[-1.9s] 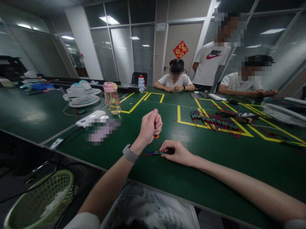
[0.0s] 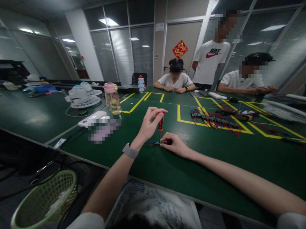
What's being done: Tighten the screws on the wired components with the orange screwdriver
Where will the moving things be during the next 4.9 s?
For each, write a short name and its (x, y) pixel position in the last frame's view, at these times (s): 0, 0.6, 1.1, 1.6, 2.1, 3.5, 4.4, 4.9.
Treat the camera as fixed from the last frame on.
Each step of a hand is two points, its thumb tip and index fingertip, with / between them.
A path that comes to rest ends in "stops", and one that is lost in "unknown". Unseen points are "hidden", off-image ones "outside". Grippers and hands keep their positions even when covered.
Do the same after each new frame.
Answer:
left hand: (163, 114)/(166, 113) (161, 113)/(165, 110) (161, 115)/(164, 109) (160, 114)/(164, 108) (159, 114)/(164, 107) (159, 113)/(166, 107) (156, 113)/(164, 107) (154, 112)/(162, 106)

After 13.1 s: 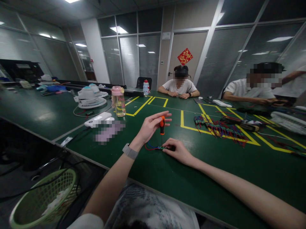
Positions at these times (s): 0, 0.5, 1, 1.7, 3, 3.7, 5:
orange and black screwdriver: (162, 130) (163, 131) (162, 131) (163, 130) (163, 129) (162, 130) (157, 125)
small black and green component with red and blue wires: (163, 148) (163, 148) (163, 148) (163, 148) (162, 147) (162, 148) (155, 143)
right hand: (164, 150)/(162, 148) (163, 150)/(162, 149) (163, 150)/(162, 149) (164, 150)/(162, 149) (163, 150)/(162, 149) (163, 150)/(161, 149) (157, 146)/(156, 144)

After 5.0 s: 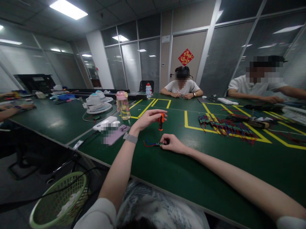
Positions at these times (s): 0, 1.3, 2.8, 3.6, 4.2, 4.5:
orange and black screwdriver: (161, 125) (159, 125) (159, 124) (147, 119) (153, 127) (156, 131)
left hand: (162, 115)/(167, 112) (159, 115)/(162, 110) (159, 114)/(163, 108) (143, 109)/(142, 106) (159, 132)/(159, 132) (161, 139)/(159, 138)
right hand: (161, 146)/(161, 145) (161, 147)/(160, 145) (163, 141)/(161, 139) stops

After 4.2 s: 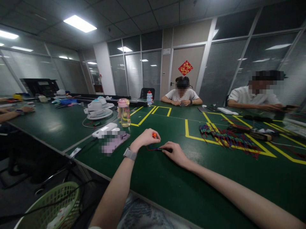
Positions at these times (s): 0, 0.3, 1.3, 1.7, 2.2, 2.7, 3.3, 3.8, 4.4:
orange and black screwdriver: (154, 135) (157, 141) (156, 141) (155, 140) (156, 139) (160, 139) (161, 140) (160, 139) (157, 136)
small black and green component with red and blue wires: (161, 149) (163, 149) (163, 149) (163, 148) (163, 146) stops
left hand: (160, 141)/(160, 141) (162, 150)/(160, 148) (160, 150)/(160, 149) (159, 147)/(160, 147) (158, 145)/(159, 144) (163, 144)/(164, 143) (164, 145)/(165, 144) (164, 145)/(165, 143) (164, 142)/(163, 141)
right hand: (164, 151)/(159, 149) (163, 151)/(160, 150) (164, 150)/(164, 151) (165, 152)/(164, 154) (167, 147)/(166, 147) (168, 144)/(168, 146) (168, 145)/(166, 146) (169, 145)/(165, 145) (166, 146)/(165, 147)

